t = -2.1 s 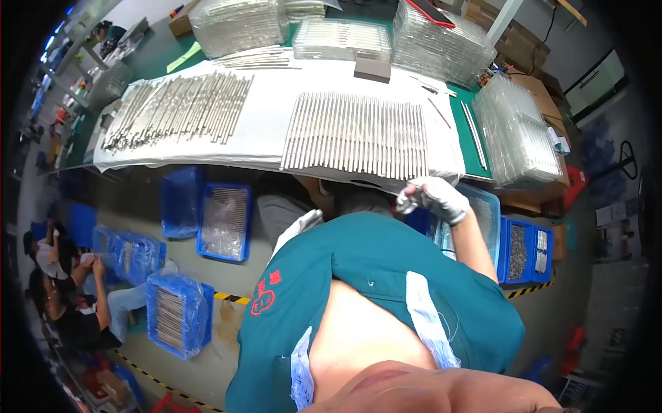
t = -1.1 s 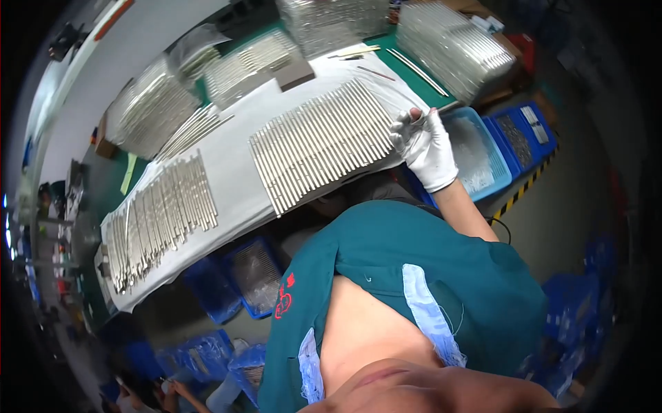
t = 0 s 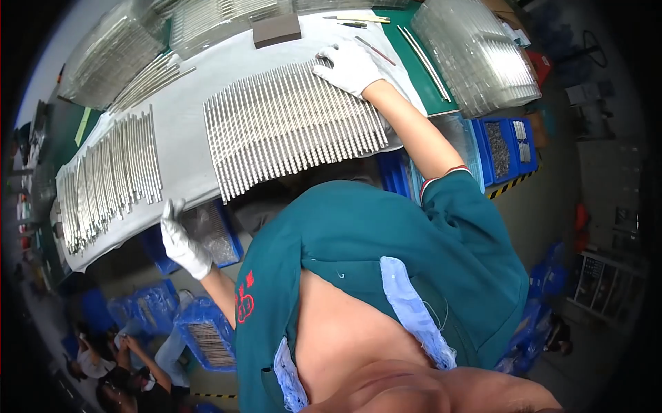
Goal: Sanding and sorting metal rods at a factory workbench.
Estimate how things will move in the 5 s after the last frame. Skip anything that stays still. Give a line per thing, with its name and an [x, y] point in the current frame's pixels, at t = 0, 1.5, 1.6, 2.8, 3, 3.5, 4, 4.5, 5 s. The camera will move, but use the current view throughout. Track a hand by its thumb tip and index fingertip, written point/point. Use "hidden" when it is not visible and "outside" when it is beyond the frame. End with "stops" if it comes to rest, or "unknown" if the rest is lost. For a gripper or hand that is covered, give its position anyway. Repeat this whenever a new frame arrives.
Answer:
dark brown sanding block: [276, 30] [276, 30] [276, 30] [276, 33] [268, 40] [327, 75] [329, 78] [284, 98] [281, 97]
left hand: [163, 225]/[168, 203] [258, 182]/[239, 153] [256, 181]/[239, 153] [257, 172]/[243, 153] [258, 172]/[243, 153] [314, 174]/[304, 138] [308, 173]/[305, 145] [316, 175]/[307, 159] [319, 173]/[305, 164]
right hand: [314, 70]/[319, 57] [355, 159]/[348, 108] [354, 151]/[348, 99] [286, 33]/[302, 11] [288, 31]/[302, 17] [348, 87]/[351, 62] [346, 98]/[353, 56] [309, 105]/[291, 80] [311, 102]/[292, 79]

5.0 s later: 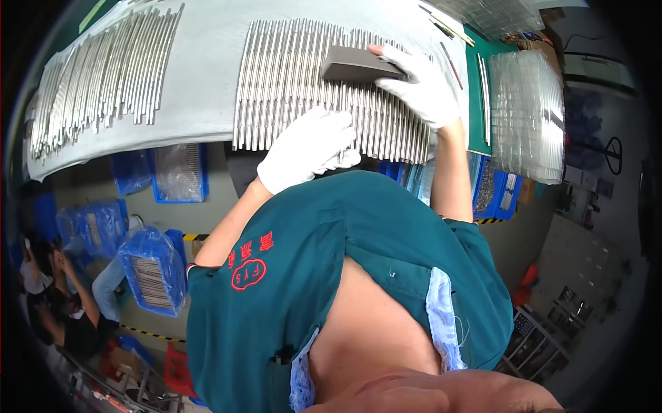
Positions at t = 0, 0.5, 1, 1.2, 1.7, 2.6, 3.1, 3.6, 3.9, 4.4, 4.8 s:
dark brown sanding block: [362, 66] [423, 77] [411, 81] [409, 76] [357, 69] [369, 70] [382, 73] [376, 75] [383, 75] [356, 70] [475, 93]
left hand: [350, 158]/[340, 143] [349, 158]/[351, 129] [341, 149]/[354, 120] [349, 157]/[356, 130] [346, 160]/[354, 136] [345, 165]/[353, 133] [348, 161]/[355, 135] [348, 156]/[354, 135] [349, 154]/[354, 136] [350, 156]/[355, 135] [350, 157]/[358, 130]
right hand: [377, 84]/[369, 49] [430, 99]/[445, 67] [416, 104]/[431, 70] [409, 98]/[420, 61] [382, 92]/[376, 55] [384, 88]/[378, 53] [390, 90]/[388, 57] [388, 99]/[386, 63] [388, 88]/[383, 54] [373, 86]/[366, 51] [466, 113]/[499, 91]

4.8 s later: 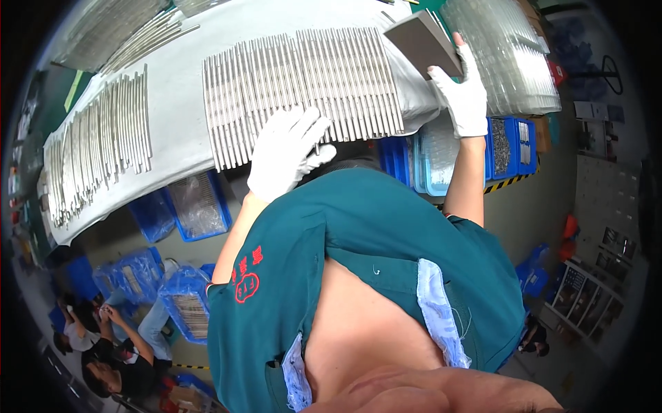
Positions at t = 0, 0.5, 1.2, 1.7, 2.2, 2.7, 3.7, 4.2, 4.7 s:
dark brown sanding block: [424, 44] [425, 57] [408, 61] [408, 61] [406, 67] [404, 90] [375, 91] [400, 89] [377, 92]
left hand: [328, 149]/[324, 121] [353, 152]/[353, 115] [362, 142]/[373, 108] [363, 141]/[374, 106] [374, 144]/[382, 123] [378, 147]/[381, 124] [387, 140]/[382, 133] [383, 135]/[386, 130] [385, 134]/[386, 127]
right hand: [428, 68]/[454, 35] [431, 78]/[445, 49] [411, 83]/[425, 52] [410, 84]/[425, 51] [412, 88]/[421, 57] [422, 103]/[412, 73] [404, 101]/[390, 71] [409, 94]/[398, 66] [404, 104]/[395, 71]

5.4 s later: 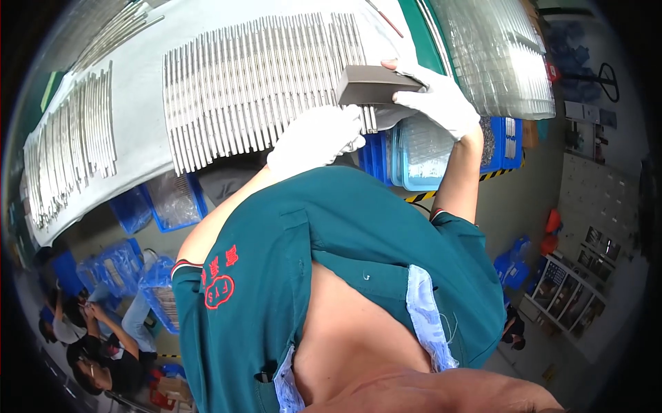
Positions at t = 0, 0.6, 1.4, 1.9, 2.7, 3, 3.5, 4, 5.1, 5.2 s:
dark brown sanding block: [378, 86] [366, 77] [350, 80] [397, 87] [379, 85] [381, 91] [443, 65] [433, 68] outside outside
left hand: [353, 130]/[353, 129] [350, 141]/[353, 122] [348, 143]/[355, 122] [350, 142]/[356, 120] [351, 141]/[355, 126] [351, 142]/[346, 132] [349, 144]/[352, 128] [356, 151]/[357, 123] [184, 120]/[173, 109] [186, 119]/[175, 109]
right hand: [384, 96]/[372, 61] [380, 94]/[375, 59] [376, 102]/[367, 66] [405, 102]/[403, 67] [385, 99]/[374, 64] [394, 106]/[388, 70] [443, 85]/[464, 57] [432, 87]/[453, 60] outside outside

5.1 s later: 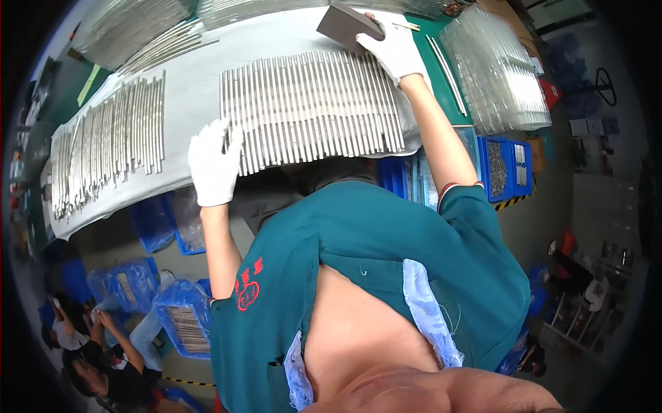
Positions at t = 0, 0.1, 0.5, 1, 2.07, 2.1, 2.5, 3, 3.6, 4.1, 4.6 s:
dark brown sanding block: [349, 28] [345, 19] [352, 22] [352, 22] [352, 22] [352, 22] [351, 22] [340, 24] [272, 108] [246, 113] [228, 118]
neat row of metal rods: [310, 108] [310, 108] [310, 108] [309, 108] [295, 113] stops
left hand: [234, 134]/[224, 123] [237, 133]/[227, 122] [238, 134]/[227, 123] [289, 116]/[279, 87] [253, 125]/[246, 98] [253, 125]/[246, 98] [216, 111]/[222, 97] [176, 101]/[192, 89] [186, 98]/[200, 82] [183, 101]/[203, 82] [186, 96]/[207, 77]
right hand: [360, 37]/[371, 12] [354, 28]/[367, 8] [367, 30]/[381, 2] [354, 127]/[337, 92] [339, 106]/[330, 76] [341, 97]/[334, 68] [356, 39]/[367, 16] [348, 48]/[347, 17] [298, 126]/[281, 101] [274, 129]/[256, 108] [250, 128]/[234, 112]

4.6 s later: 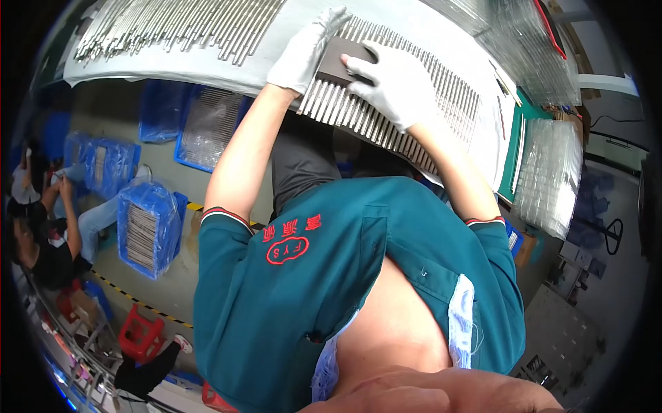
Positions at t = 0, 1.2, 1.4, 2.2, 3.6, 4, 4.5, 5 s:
dark brown sanding block: [345, 63] [482, 73] stops
neat row of metal rods: [391, 93] [383, 106] [384, 93] [386, 98] [385, 96] [386, 98] [385, 99] [391, 97]
left hand: [319, 13]/[342, 12] [393, 38]/[390, 27] [393, 36]/[382, 29] [399, 40]/[397, 27] [372, 35]/[368, 20] [373, 34]/[368, 20] [372, 32]/[365, 21] [378, 23]/[372, 15]
right hand: [357, 86]/[353, 62] [408, 67]/[416, 45] [394, 46]/[406, 28] [408, 59]/[418, 36] [398, 55]/[418, 49] [433, 70]/[440, 56] [440, 77]/[449, 68] [443, 79]/[452, 70]

